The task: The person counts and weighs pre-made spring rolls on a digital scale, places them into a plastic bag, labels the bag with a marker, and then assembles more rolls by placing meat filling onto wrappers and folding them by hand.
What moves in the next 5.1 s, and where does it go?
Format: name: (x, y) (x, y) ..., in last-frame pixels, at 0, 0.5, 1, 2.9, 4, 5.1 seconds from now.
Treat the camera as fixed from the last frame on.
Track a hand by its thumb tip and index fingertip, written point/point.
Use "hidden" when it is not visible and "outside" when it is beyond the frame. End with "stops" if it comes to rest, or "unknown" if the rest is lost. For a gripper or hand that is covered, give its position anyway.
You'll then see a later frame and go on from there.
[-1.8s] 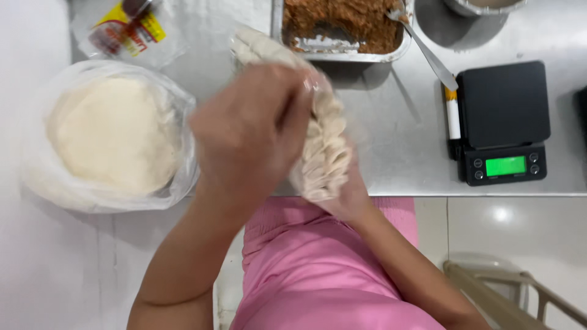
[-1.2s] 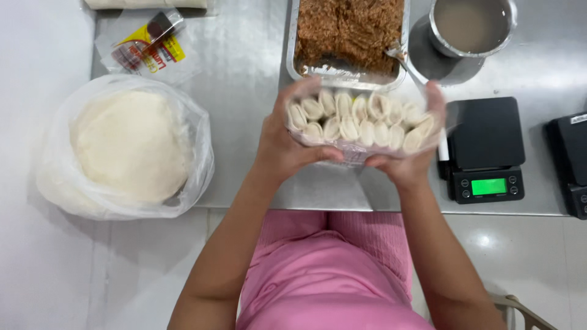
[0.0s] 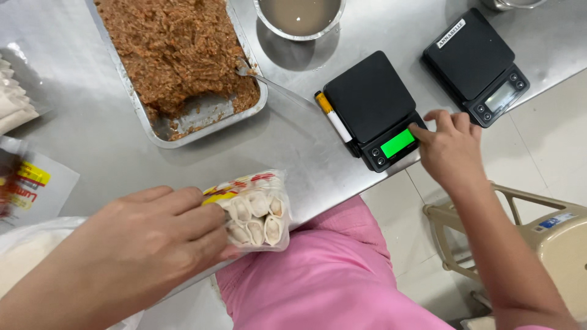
clear bag filled with spring rolls: (248, 213) (174, 262) (172, 268) (240, 219) (355, 106) (355, 106)
white and yellow marker: (337, 122) (303, 116) (270, 115) (270, 115) (259, 103) (353, 265)
black marker cap: (354, 149) (354, 149) (354, 149) (354, 149) (257, 140) hidden
black digital scale with green display: (376, 110) (376, 110) (377, 109) (364, 133) stops
left hand: (232, 256)/(208, 249) (142, 297)/(105, 329) (134, 299)/outside unknown
right hand: (424, 142)/(405, 127) (326, 145)/(307, 122) (359, 125)/(366, 109) (329, 182)/(311, 164) (493, 138)/(490, 126) (347, 264)/(334, 265)

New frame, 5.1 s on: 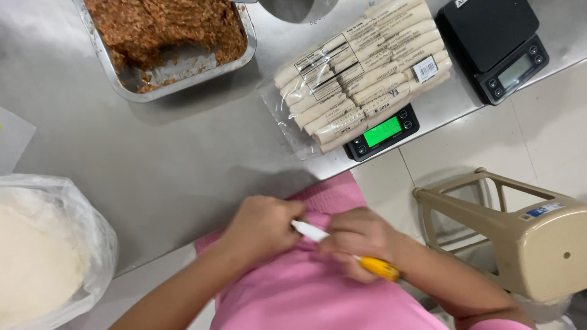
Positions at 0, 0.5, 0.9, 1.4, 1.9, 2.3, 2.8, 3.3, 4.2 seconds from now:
white and yellow marker: (344, 251) (420, 113) (431, 86) (458, 82) (421, 162) (381, 193) (347, 199) (213, 122) (224, 125)
black marker cap: hidden (272, 152) (274, 154) (290, 161) (267, 176) (301, 200) (250, 177) (209, 158) (218, 156)
left hand: (296, 224)/(288, 219) (300, 142)/(300, 143) (299, 144)/(302, 149) (314, 158)/(305, 160) (271, 182)/(277, 162) (296, 205)/(301, 188) (301, 227)/(301, 232) (238, 158)/(223, 146) (300, 162)/(309, 164)
right hand: (337, 249)/(323, 249) (360, 102)/(378, 98) (375, 84)/(390, 95) (399, 76)/(415, 89) (406, 160)/(395, 144) (361, 182)/(340, 189) (294, 218)/(280, 200) (363, 156)/(357, 131) (329, 170)/(326, 132)

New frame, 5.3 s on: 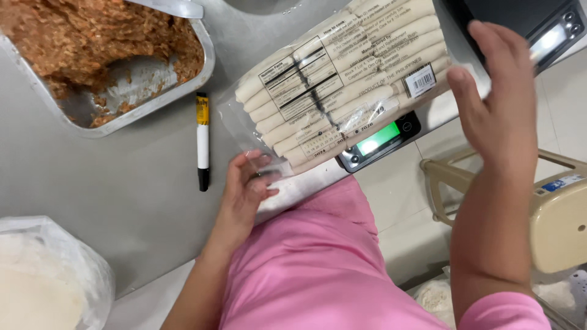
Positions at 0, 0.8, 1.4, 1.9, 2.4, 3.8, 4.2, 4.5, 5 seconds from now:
clear bag filled with spring rolls: (339, 84) (347, 78) (198, 185) outside outside hidden hidden hidden hidden
white and yellow marker: (203, 141) (203, 141) (203, 141) (203, 141) (203, 141) (203, 141) (203, 141) (203, 141) (214, 141)
black marker cap: (204, 180) (204, 180) (204, 180) (204, 180) (204, 180) (204, 180) (204, 180) (204, 180) (196, 120)
black digital scale with green display: (365, 117) (365, 117) (365, 117) (365, 117) (365, 117) (365, 117) (330, 95) (339, 88) (339, 88)
left hand: (260, 183)/(258, 156) (261, 127)/(269, 149) outside outside outside unknown
right hand: (451, 73)/(468, 31) (416, 40)/(414, 26) unknown

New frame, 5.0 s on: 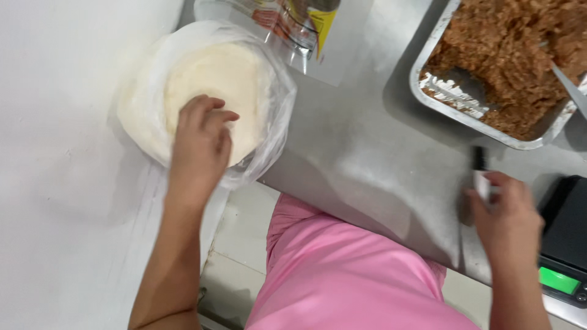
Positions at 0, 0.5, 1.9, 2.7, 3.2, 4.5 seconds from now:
white and yellow marker: (481, 185) (536, 205) stops
black marker cap: (479, 158) (558, 175) stops
plastic bag of round wrappers: (209, 103) (209, 103) (210, 105) (201, 100) stops
left hand: (227, 133)/(236, 114) (240, 150)/(232, 144) (222, 134)/(193, 108) (97, 116)/(123, 91) (231, 174)/(216, 168) (233, 159)/(231, 153)
right hand: (474, 195)/(487, 175) (454, 204)/(459, 188) (410, 198)/(402, 193) (163, 12)/(173, 36) (264, 101)/(239, 82) (384, 202)/(371, 198)

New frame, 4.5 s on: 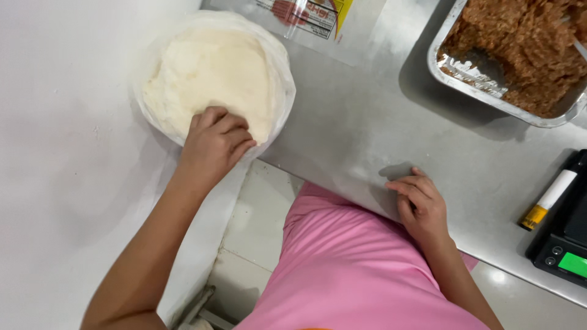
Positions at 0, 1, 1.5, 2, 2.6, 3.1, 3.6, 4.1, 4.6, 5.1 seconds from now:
metal fork: (581, 49) outside outside (474, 143) outside outside stops
thin spring roll wrapper: (220, 82) (427, 152) (427, 152) (428, 142) (428, 144) (420, 138) (424, 139) (440, 143) (424, 139) (418, 171)
left hand: (249, 147)/(247, 140) (389, 129)/(384, 112) (398, 102)/(397, 93) (408, 179)/(409, 162) (411, 154)/(409, 148) (412, 169)/(414, 159) (380, 145)/(391, 137) (437, 155)/(456, 163) (426, 166)/(443, 160) (415, 188)/(433, 187)
right hand: (400, 191)/(387, 187) outside outside (478, 184)/(467, 169) outside/(576, 131) (426, 171)/(421, 165) (406, 150)/(404, 141) (462, 180)/(466, 175) outside (542, 201)/(560, 149)

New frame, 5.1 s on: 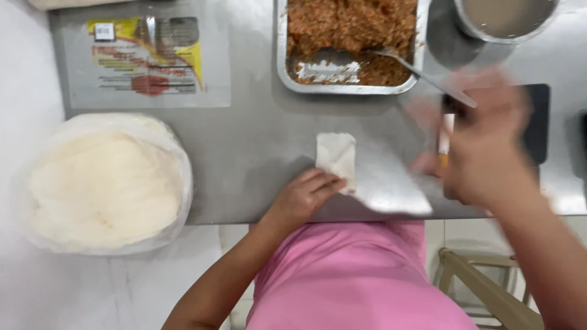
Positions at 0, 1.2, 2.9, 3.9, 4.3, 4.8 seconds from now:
metal fork: (424, 76) (424, 76) (430, 65) (403, 53) (353, 141) hidden
thin spring roll wrapper: (336, 163) (336, 150) hidden hidden (498, 130) (498, 130)
thin spring roll wrapper: hidden hidden (120, 182) (323, 141) (321, 139) (319, 138)
left hand: (331, 186)/(345, 178) (329, 164)/(325, 159) (132, 193)/(138, 193) (271, 116)/(265, 111) (316, 194)/(308, 172) (319, 185)/(316, 180)
right hand: (421, 159)/(412, 109) (341, 174)/(340, 168) (485, 84)/(477, 92) (451, 67)/(427, 56) (399, 162)/(368, 145) (450, 144)/(444, 134)

